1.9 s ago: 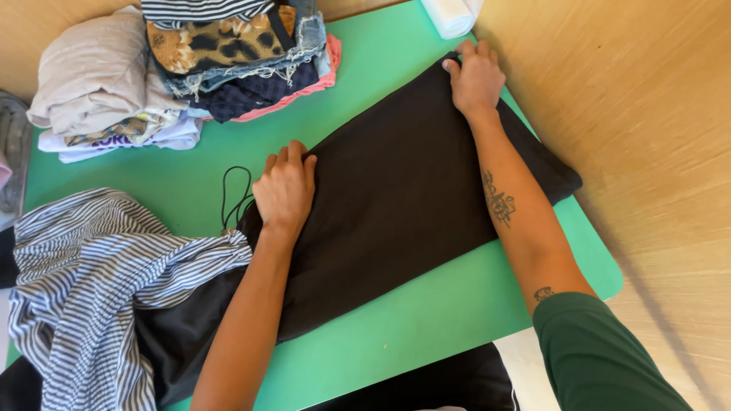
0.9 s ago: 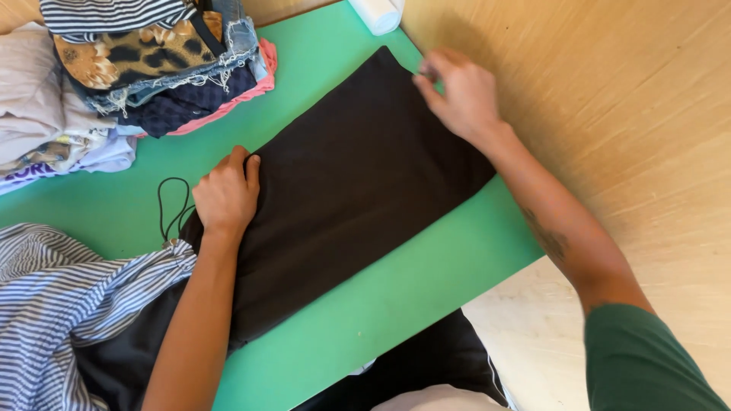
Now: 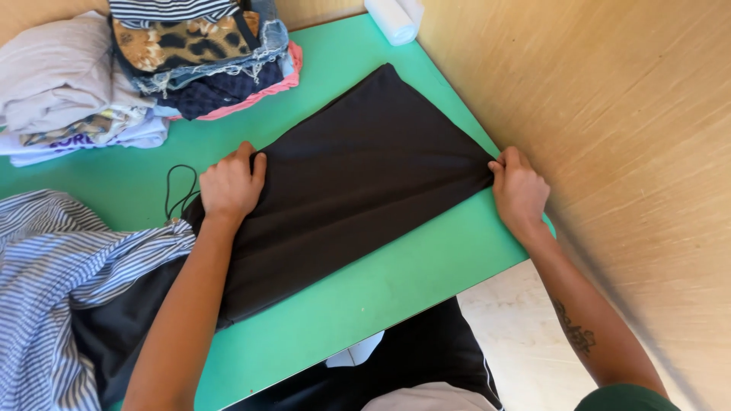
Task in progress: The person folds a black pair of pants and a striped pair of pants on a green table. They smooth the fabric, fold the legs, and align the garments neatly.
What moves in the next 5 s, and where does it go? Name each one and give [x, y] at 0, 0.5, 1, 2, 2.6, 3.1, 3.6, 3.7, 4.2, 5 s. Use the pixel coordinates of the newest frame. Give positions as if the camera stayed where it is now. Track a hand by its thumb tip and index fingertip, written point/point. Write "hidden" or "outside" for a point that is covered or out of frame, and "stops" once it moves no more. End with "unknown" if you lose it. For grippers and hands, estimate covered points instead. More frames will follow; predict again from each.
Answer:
black garment with striped sleeves: [234, 251] [241, 244] [252, 244] [221, 250] [225, 246] [222, 245] [219, 251] stops
left hand: [262, 156]/[250, 160] [271, 152]/[260, 144] [278, 150]/[270, 144] [216, 196]/[197, 196] [293, 265]/[278, 224] [259, 190]/[267, 181] [274, 199]/[260, 167] [280, 200]/[267, 165] [285, 213]/[264, 175] [283, 207]/[261, 172]
right hand: [492, 164]/[503, 167] [443, 168]/[444, 148] [398, 139]/[399, 113] [351, 99]/[359, 75] [362, 93]/[369, 71] [360, 91]/[366, 70] [359, 89]/[366, 68] [348, 94]/[350, 78] [320, 142]/[312, 117] [324, 216]/[316, 178]

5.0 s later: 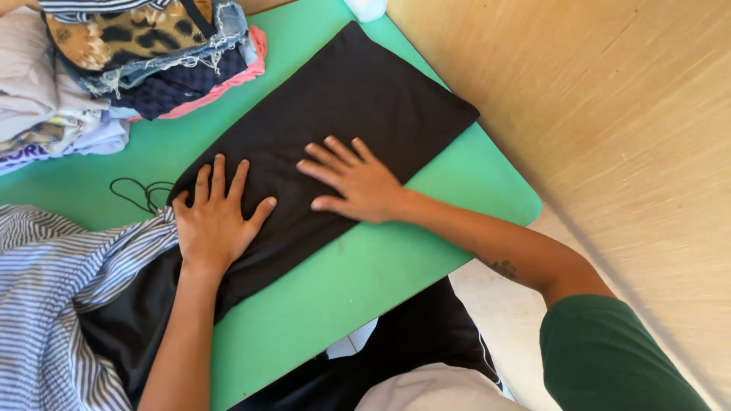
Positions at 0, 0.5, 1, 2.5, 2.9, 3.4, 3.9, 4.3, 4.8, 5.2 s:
black garment with striped sleeves: [223, 257] [223, 257] [223, 257] [218, 227] [213, 224] [225, 227] [219, 208] [219, 202] [219, 209] [217, 227]
left hand: [273, 198]/[244, 164] [266, 197]/[263, 176] [317, 239]/[319, 246] [283, 190]/[284, 163] [260, 183]/[282, 159] [258, 175]/[282, 156] [283, 161]/[293, 135] [287, 157]/[297, 130] [295, 155]/[305, 130] [297, 166]/[264, 143]
right hand: [316, 204]/[303, 166] [393, 130]/[384, 107] [360, 120]/[367, 89] [349, 208]/[341, 188] [354, 199]/[355, 189] [285, 247]/[291, 249] [284, 371]/[266, 370] [266, 311]/[245, 305] [220, 234]/[194, 221] [304, 149]/[294, 125]

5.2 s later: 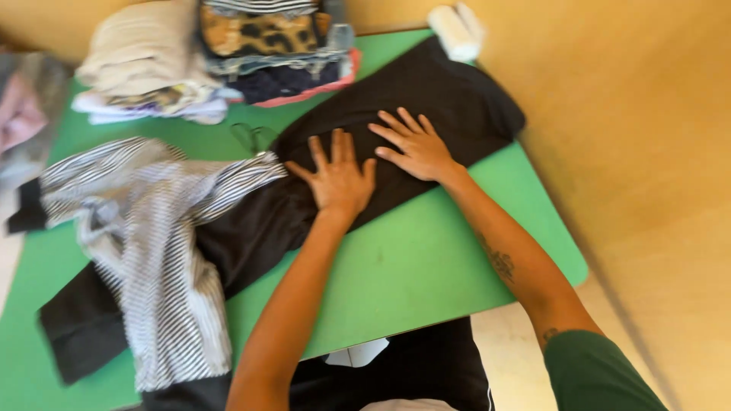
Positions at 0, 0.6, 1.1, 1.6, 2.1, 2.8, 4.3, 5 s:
black garment with striped sleeves: [303, 194] [298, 201] [298, 201] [298, 201] [303, 181] [304, 189] [310, 207] [291, 210]
left hand: [369, 165]/[345, 139] [362, 177]/[336, 149] [356, 179]/[331, 151] [369, 190]/[356, 159] [380, 163]/[362, 135] [238, 303]/[164, 290] [222, 286]/[175, 266] [145, 270]/[139, 268]
right hand: [378, 152]/[372, 130] [457, 113]/[456, 94] [426, 139]/[421, 117] [362, 125]/[359, 101] [375, 104]/[376, 66] [372, 134]/[370, 114] [405, 153]/[406, 159] [305, 222]/[294, 204]

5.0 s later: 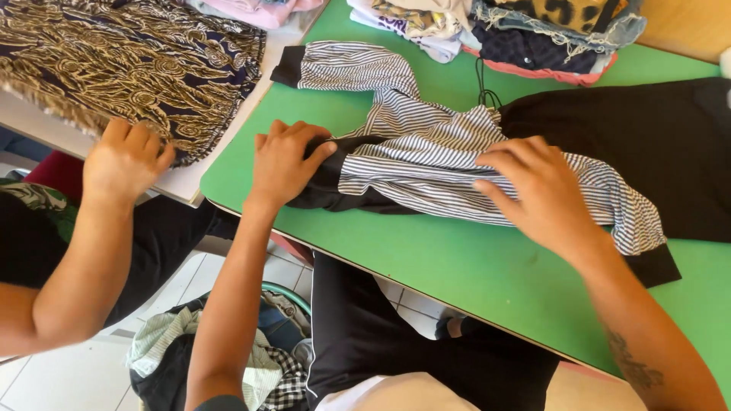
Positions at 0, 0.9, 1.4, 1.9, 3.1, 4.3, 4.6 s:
black garment with striped sleeves: [497, 160] [482, 160] [482, 164] [486, 166] [491, 168] [499, 172] [529, 176]
left hand: [334, 144]/[327, 141] [326, 135]/[324, 143] [326, 126]/[321, 149] [371, 130]/[367, 135] [368, 169]/[355, 145] [355, 153]/[348, 131] [461, 180]/[462, 144]
right hand: [480, 181]/[480, 161] [386, 129]/[386, 134] [389, 119]/[394, 128] [388, 155]/[388, 155] [401, 149]/[401, 148] [515, 197]/[537, 167] [614, 240]/[649, 214]

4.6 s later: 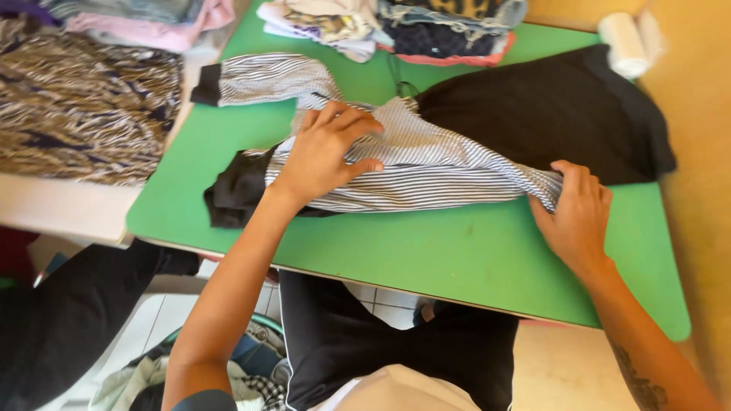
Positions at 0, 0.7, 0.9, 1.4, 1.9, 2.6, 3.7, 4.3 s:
black garment with striped sleeves: [428, 148] [419, 148] [416, 151] [410, 149] [413, 148] [411, 150] [424, 153] [423, 162]
left hand: [382, 166]/[378, 132] [365, 119]/[370, 107] [366, 121]/[366, 112] [348, 115]/[341, 121] [411, 140]/[433, 131] [395, 124]/[391, 116] [435, 118]/[436, 116] [432, 129]/[431, 124]
right hand: [532, 196]/[555, 167] [569, 108]/[579, 92] [566, 112]/[578, 101] [573, 101]/[580, 91] [570, 102]/[574, 97] [565, 107]/[572, 105] [594, 111]/[599, 113] [624, 105]/[626, 114]

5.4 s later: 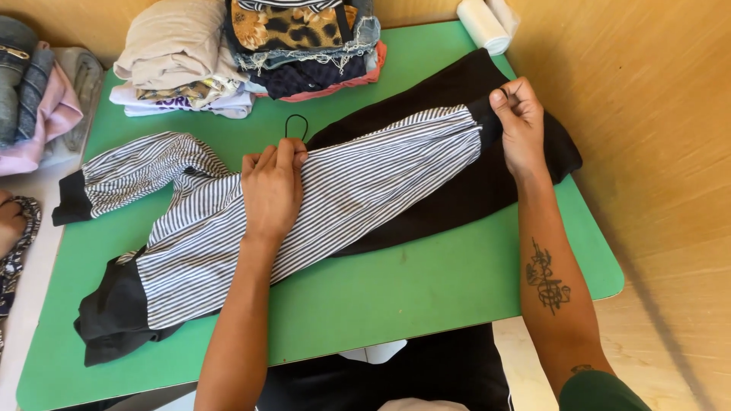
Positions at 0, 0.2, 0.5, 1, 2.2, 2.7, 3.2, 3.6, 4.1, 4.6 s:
left hand: [305, 150]/[299, 157] [314, 156]/[303, 159] [318, 158]/[307, 162] [314, 159]/[305, 163] [312, 162]/[311, 151] [282, 240]/[253, 203] [169, 278]/[147, 252] [259, 219]/[233, 187] [243, 230]/[214, 200] [236, 247]/[219, 189]
right hand: [498, 88]/[501, 98] [482, 98]/[493, 105] [462, 117]/[476, 117] [463, 116]/[477, 109] [355, 161]/[354, 126] [315, 198]/[316, 161] [314, 200]/[315, 165] [324, 206]/[314, 168] [352, 192]/[346, 157] [396, 174]/[370, 99]

